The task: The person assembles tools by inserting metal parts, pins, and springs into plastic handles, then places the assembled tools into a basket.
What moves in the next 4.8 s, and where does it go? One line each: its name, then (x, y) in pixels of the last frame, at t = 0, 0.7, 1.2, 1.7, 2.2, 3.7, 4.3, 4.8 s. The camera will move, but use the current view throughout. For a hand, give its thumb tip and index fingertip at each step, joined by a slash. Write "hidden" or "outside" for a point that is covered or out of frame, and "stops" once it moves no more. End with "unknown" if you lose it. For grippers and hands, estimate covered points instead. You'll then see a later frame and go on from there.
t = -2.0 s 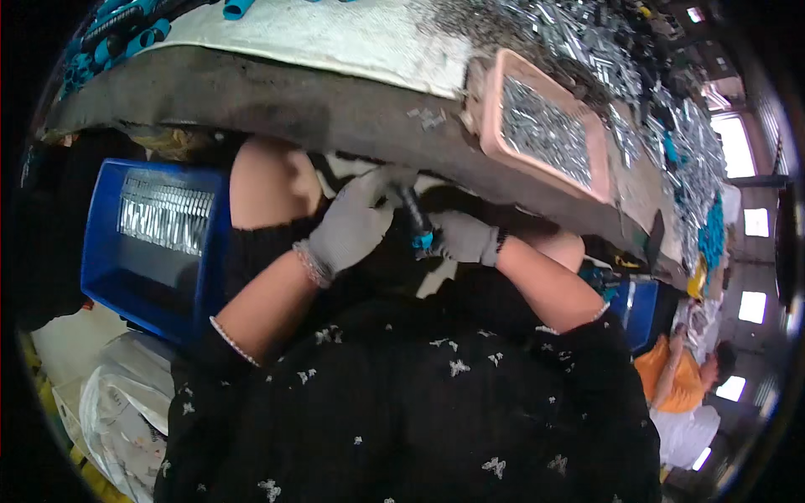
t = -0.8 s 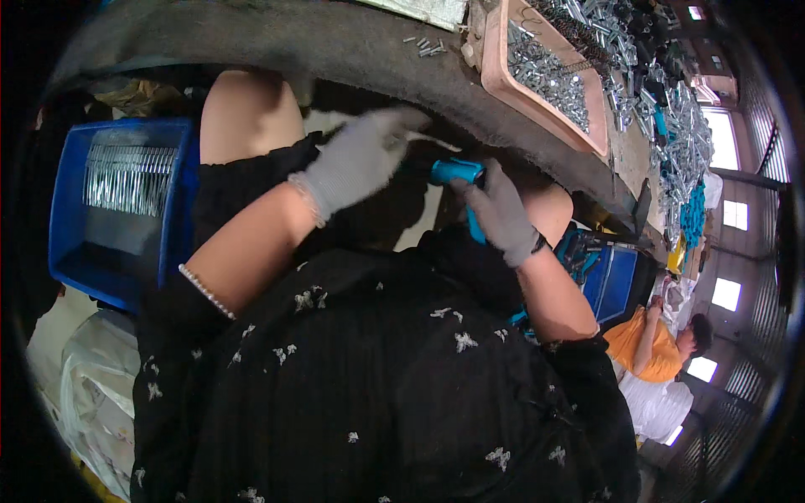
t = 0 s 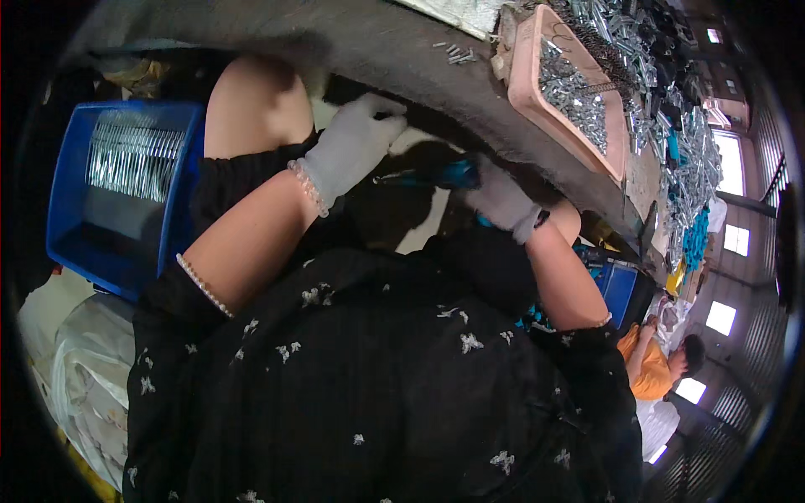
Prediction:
teal and black assembled tool: (450, 175) hidden hidden hidden (493, 280) hidden hidden hidden
left hand: (404, 125)/(398, 115) (391, 185)/(387, 183) (398, 173)/(396, 162) (339, 178)/(346, 158) (430, 270)/(433, 238) (470, 144)/(493, 103) outside (391, 123)/(400, 71)
right hand: (461, 187)/(461, 165) (399, 194)/(398, 191) (371, 160)/(375, 162) (382, 170)/(384, 167) (538, 301)/(551, 276) (628, 149)/(630, 131) (624, 151)/(637, 133) (627, 29)/(624, 31)

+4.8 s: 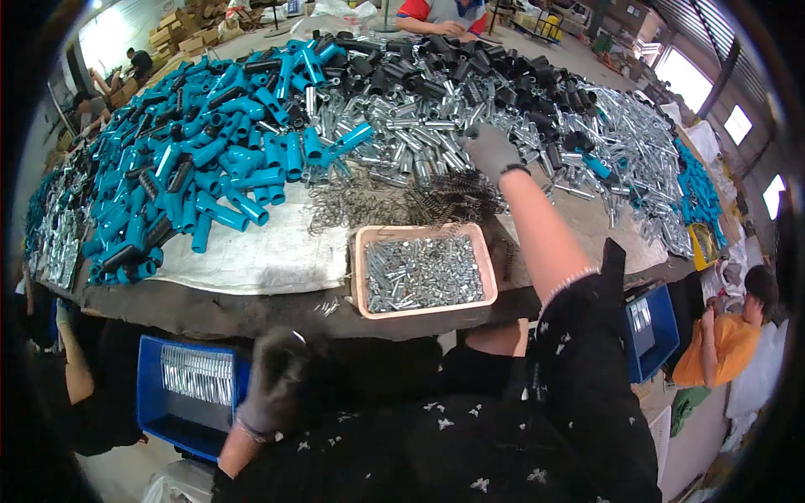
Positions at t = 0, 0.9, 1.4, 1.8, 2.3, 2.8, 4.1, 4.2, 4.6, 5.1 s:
slotted silver metal tube: (470, 133) (387, 376) (383, 380) (381, 375) (374, 385) (349, 379) hidden hidden hidden (206, 361)
left hand: (300, 364)/(297, 337) (366, 394)/(360, 367) (365, 394)/(356, 382) (360, 395)/(370, 389) (361, 400)/(363, 392) (331, 391)/(329, 387) (244, 374)/(242, 377) (245, 373)/(240, 376) (248, 378)/(242, 379) (222, 384)/(220, 379)
right hand: (463, 136)/(469, 135) (367, 389)/(370, 366) (464, 298)/(466, 285) (400, 258)/(392, 242) (466, 251)/(465, 231) (442, 309)/(438, 298) (409, 374)/(400, 357) (407, 376)/(399, 361) (400, 379)/(392, 365) (381, 392)/(371, 375)

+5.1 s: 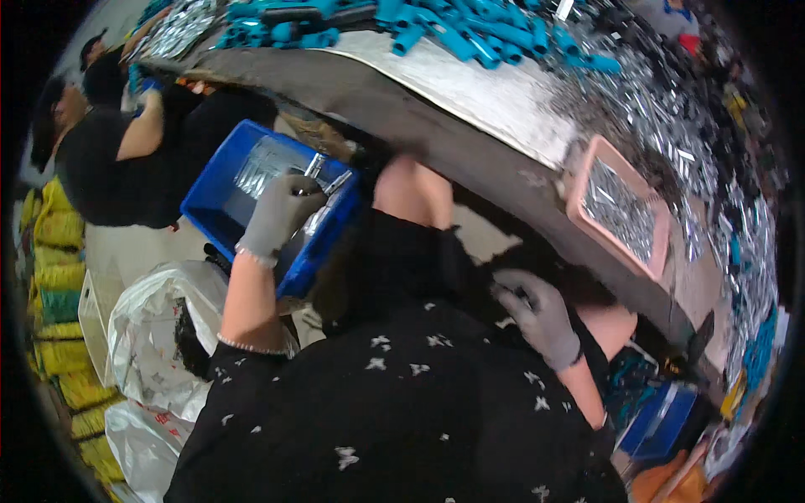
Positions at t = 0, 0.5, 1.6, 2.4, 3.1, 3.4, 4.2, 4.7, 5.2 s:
slotted silver metal tube: (313, 167) (503, 262) (515, 291) (508, 282) (494, 288) (500, 301) (504, 316) (506, 318) (505, 323)
thin metal rod with cylindrical end: (336, 184) (506, 299) (519, 328) (515, 323) (535, 304) (556, 308) (545, 322) (548, 321) (525, 323)
coil spring: hidden (522, 254) (537, 285) (528, 274) (513, 279) (523, 300) (529, 322) (532, 317) hidden
left hand: (318, 200)/(315, 195) (484, 304)/(484, 294) (499, 327)/(498, 321) (490, 320)/(488, 316) (483, 314)/(495, 300) (474, 313)/(485, 292) (477, 318)/(486, 297) (485, 323)/(485, 304) (484, 320)/(484, 308)
right hand: (500, 299)/(499, 275) (491, 307)/(490, 294) (507, 337)/(516, 316) (505, 333)/(510, 313) (546, 313)/(550, 308) (568, 311)/(572, 312) (540, 321)/(543, 320) (537, 321)/(543, 319) (541, 314)/(531, 314)

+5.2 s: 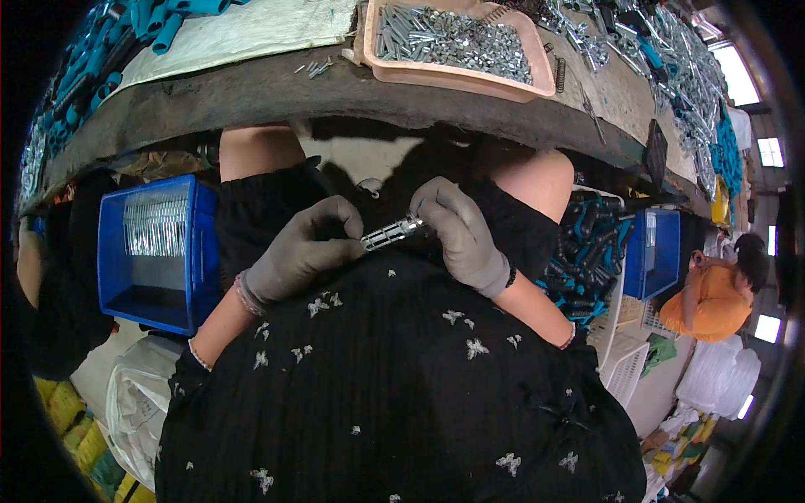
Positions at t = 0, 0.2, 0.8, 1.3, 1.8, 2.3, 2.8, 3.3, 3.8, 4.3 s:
slotted silver metal tube: (387, 235) (380, 225) (345, 215) (349, 209) (334, 210) (319, 200) (320, 218) hidden hidden hidden
thin metal rod with cylindrical end: (413, 224) (409, 209) (363, 196) (359, 193) (355, 191) (341, 176) (345, 200) hidden hidden hidden
teal plastic handle: hidden hidden outside outside (506, 26) (518, 11) (403, 175) (364, 238) (351, 198) (335, 194)
left hand: (360, 244)/(354, 231) (353, 243)/(346, 229) (324, 240)/(327, 225) (323, 236)/(330, 223) (305, 244)/(311, 238) (284, 228)/(289, 224) (280, 234)/(283, 225) (317, 231)/(323, 218) (335, 214)/(363, 201) (326, 209)/(352, 202)
right hand: (425, 206)/(416, 211) (416, 200)/(414, 195) (328, 111)/(333, 100) outside (519, 41)/(535, 13) (502, 58)/(513, 17) (442, 160)/(435, 149) (383, 233)/(379, 218) (373, 118)/(379, 92) (404, 31)/(413, 28)

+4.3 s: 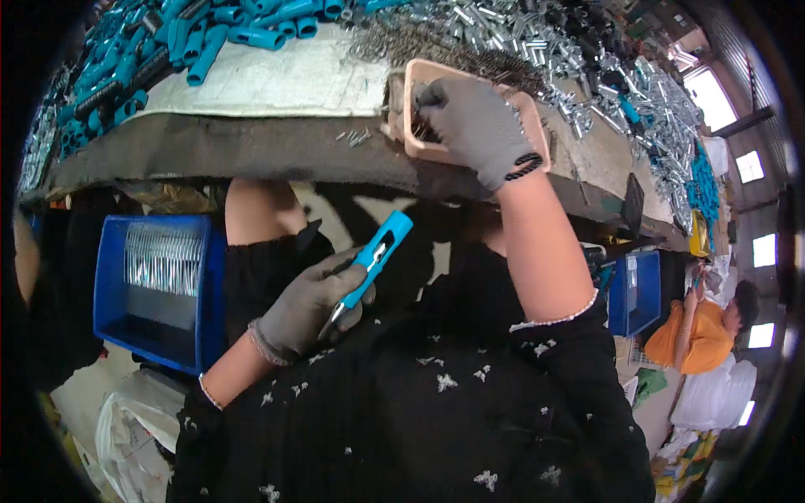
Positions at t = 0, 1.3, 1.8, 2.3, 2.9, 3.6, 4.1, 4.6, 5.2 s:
slotted silver metal tube: hidden hidden hidden hidden hidden (391, 265) (392, 277) (399, 280) (387, 278)
thin metal rod with cylindrical end: hidden hidden hidden hidden hidden (413, 245) (414, 259) (417, 270) (409, 266)
teal plastic handle: (375, 255) (374, 272) (385, 283) (377, 287) (390, 264) (539, 118) (564, 124) stops
small metal pin: hidden (400, 250) (404, 236) (376, 248) hidden hidden hidden hidden hidden
left hand: (359, 267)/(376, 261) (364, 271)/(373, 289) (373, 282)/(379, 299) (384, 317)/(386, 306) (381, 294)/(379, 298) (374, 284)/(390, 287) (374, 291)/(388, 287) (377, 307)/(382, 275) (367, 300)/(377, 281)
right hand: (429, 109)/(434, 105) (407, 241)/(406, 245) (416, 223)/(403, 229) (385, 238)/(381, 241) (420, 239)/(418, 241) (583, 150)/(586, 148) (429, 249)/(414, 252) (426, 264)/(416, 262) (419, 261)/(409, 259)

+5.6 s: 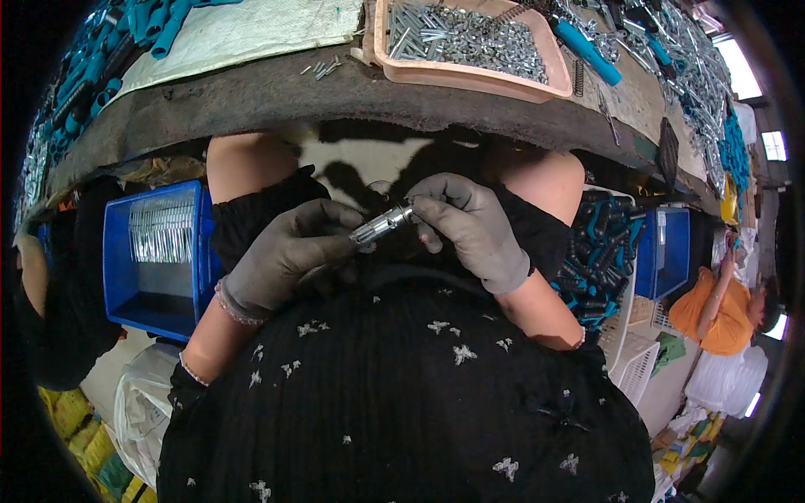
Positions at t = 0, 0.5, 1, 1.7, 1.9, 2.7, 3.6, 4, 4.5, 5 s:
slotted silver metal tube: (380, 226) (365, 214) (368, 229) (362, 220) (366, 238) hidden hidden hidden hidden hidden
thin metal rod with cylindrical end: (407, 211) (392, 196) (395, 212) (390, 203) (392, 224) hidden hidden hidden hidden hidden
teal plastic handle: (587, 52) (587, 52) (595, 58) (479, 195) (452, 206) (397, 243) (358, 208) (350, 202) (357, 212) (361, 239)
small metal pin: hidden hidden hidden hidden hidden hidden (425, 201) (414, 210) (361, 210) hidden
left hand: (352, 245)/(361, 224) (340, 236)/(346, 224) (346, 252)/(356, 239) (324, 229)/(327, 230) (326, 239)/(326, 238) (346, 245)/(355, 227) (339, 227)/(354, 212) (334, 223)/(348, 212) (345, 234)/(360, 220) (352, 280)/(365, 234)
right hand: (420, 201)/(407, 199) (606, 76)/(613, 74) (613, 79)/(618, 68) (513, 192)/(500, 178) (484, 198)/(470, 186) (407, 229)/(407, 218) (432, 192)/(409, 184) (427, 205)/(414, 189) (374, 208)/(379, 196) (370, 253)/(366, 216)

